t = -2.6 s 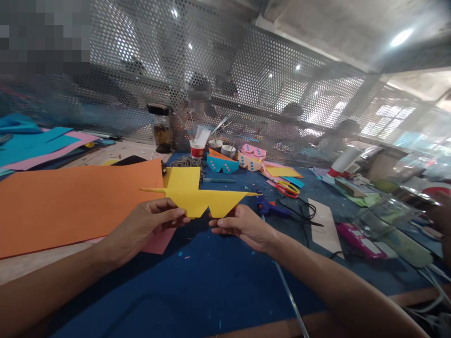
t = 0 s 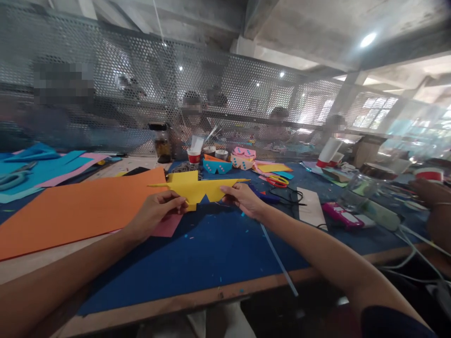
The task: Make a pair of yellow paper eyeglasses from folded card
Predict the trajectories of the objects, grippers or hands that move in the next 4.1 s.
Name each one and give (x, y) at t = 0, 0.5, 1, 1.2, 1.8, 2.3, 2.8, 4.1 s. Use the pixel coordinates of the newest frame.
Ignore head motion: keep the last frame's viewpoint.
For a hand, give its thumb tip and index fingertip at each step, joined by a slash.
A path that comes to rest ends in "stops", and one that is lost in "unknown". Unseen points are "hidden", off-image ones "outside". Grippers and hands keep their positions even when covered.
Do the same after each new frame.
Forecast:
folded yellow paper eyeglasses: (204, 188) (204, 191) (204, 191) (202, 192) (197, 215) (196, 223) (202, 225) (202, 226)
left hand: (190, 199)/(184, 205) (191, 199)/(185, 206) (189, 199)/(186, 206) (188, 203)/(192, 195) (196, 209)/(195, 205) (197, 218)/(192, 211) (197, 229)/(204, 231) (195, 234)/(203, 232)
right hand: (215, 189)/(220, 193) (216, 193)/(217, 198) (213, 194)/(214, 198) (216, 198)/(212, 197) (206, 211)/(207, 206) (206, 218)/(207, 219) (211, 221)/(210, 223) (213, 225)/(210, 227)

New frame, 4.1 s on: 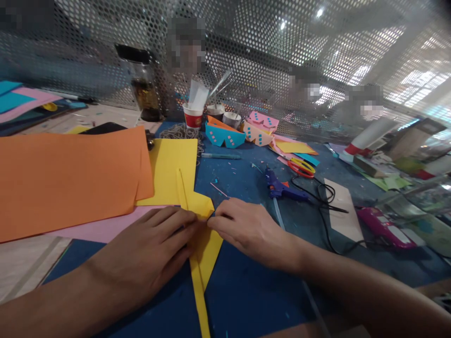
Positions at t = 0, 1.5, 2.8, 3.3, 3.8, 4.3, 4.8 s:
right hand: (216, 227)/(212, 229) (220, 229)/(220, 231) (216, 226)/(217, 225) (221, 228)/(220, 230) (223, 229)/(221, 232) (224, 225)/(221, 231) (219, 221)/(217, 221)

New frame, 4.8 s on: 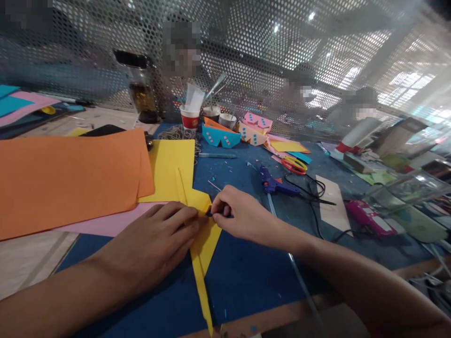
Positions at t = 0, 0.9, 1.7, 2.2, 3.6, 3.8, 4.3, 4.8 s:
folded yellow paper eyeglasses: (202, 223) (204, 223) (204, 224) (204, 224) (202, 224) (202, 224) (197, 218) (203, 214)
left hand: (190, 232)/(206, 226) (190, 233)/(206, 225) (189, 233)/(206, 225) (188, 232)/(205, 225) (191, 231)/(204, 229) (190, 229)/(202, 228) (185, 213)/(192, 209) (185, 211)/(198, 210)
right hand: (217, 215)/(215, 216) (219, 214)/(216, 211) (221, 214)/(215, 211) (213, 215)/(213, 210) (221, 215)/(214, 208) (220, 208)/(216, 202) (221, 204)/(212, 202) (219, 205)/(210, 202)

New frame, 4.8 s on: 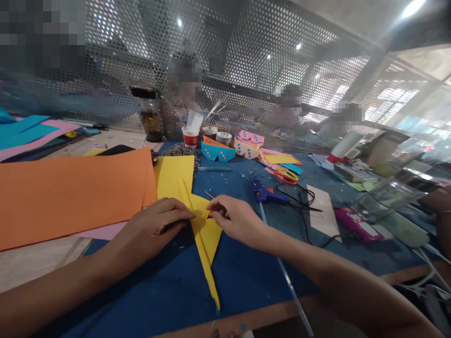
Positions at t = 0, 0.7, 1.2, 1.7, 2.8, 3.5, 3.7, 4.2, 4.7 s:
folded yellow paper eyeglasses: (200, 222) (200, 202) (200, 196) (199, 202) (193, 207) (192, 205) (193, 203) (196, 200) (194, 205)
left hand: (183, 219)/(195, 218) (182, 203)/(190, 190) (175, 189)/(175, 190) (181, 197)/(178, 203) (190, 218)/(188, 222) (181, 205)/(190, 211) (181, 203)/(192, 210) (187, 208)/(191, 201) (182, 198)/(185, 199)
right hand: (215, 213)/(207, 211) (218, 210)/(215, 210) (217, 209)/(216, 206) (216, 208)/(215, 211) (211, 209)/(210, 215) (212, 207)/(211, 213) (213, 207)/(212, 212) (215, 203)/(213, 207) (217, 204)/(213, 207)

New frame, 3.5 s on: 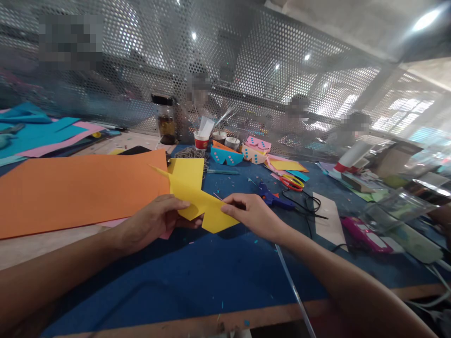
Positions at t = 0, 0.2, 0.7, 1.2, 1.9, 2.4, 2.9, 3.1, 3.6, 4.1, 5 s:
folded yellow paper eyeglasses: (203, 204) (204, 202) (206, 199) (204, 204) (207, 190) (203, 196) (208, 203) (209, 203) (209, 203) (204, 211) (208, 225)
left hand: (193, 203)/(201, 209) (194, 201)/(203, 208) (199, 205)/(201, 200) (195, 196)/(196, 198) (197, 197)/(195, 204) (191, 191)/(190, 200) (193, 198)/(191, 208) (194, 197)/(193, 207) (195, 198)/(193, 206) (194, 201)/(192, 207) (203, 223)/(201, 227)
right hand: (220, 207)/(219, 213) (221, 206)/(220, 211) (224, 203)/(221, 207) (225, 205)/(221, 207) (231, 197)/(228, 196) (217, 207)/(219, 200) (222, 195)/(221, 200) (223, 196)/(222, 200) (224, 199)/(222, 200) (221, 201)/(220, 206) (215, 207)/(223, 212)

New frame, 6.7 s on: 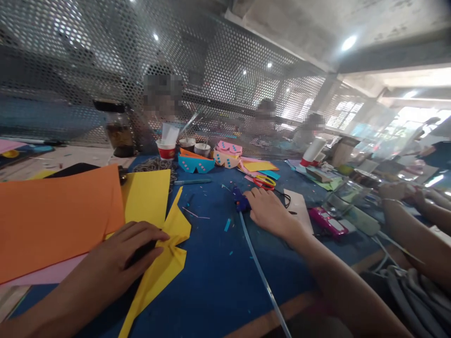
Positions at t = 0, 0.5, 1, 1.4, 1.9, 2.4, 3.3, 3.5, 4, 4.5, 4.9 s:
folded yellow paper eyeglasses: (171, 244) (169, 246) (170, 253) (169, 255) (169, 258) stops
blue hot glue gun: (241, 201) (238, 196) (224, 203) (217, 220) (216, 225) (214, 227) (213, 228) (213, 228) (214, 227) (217, 222) (219, 227)
left hand: (164, 247)/(169, 240) (163, 247)/(171, 241) (162, 248)/(181, 245) (157, 250)/(182, 246) (152, 253)/(181, 249) (153, 253)/(181, 249) (157, 251)/(182, 249) (157, 252)/(182, 249) (157, 252)/(183, 249) (159, 251)/(179, 250) (154, 252)/(182, 251)
right hand: (254, 207)/(247, 197) (251, 202)/(246, 192) (223, 217)/(225, 216) (219, 240)/(225, 239) (219, 246)/(229, 243) (219, 245)/(229, 242) (218, 243)/(230, 241) (219, 243)/(231, 240) (218, 241)/(230, 239) (219, 244)/(228, 236) (220, 248)/(230, 240)

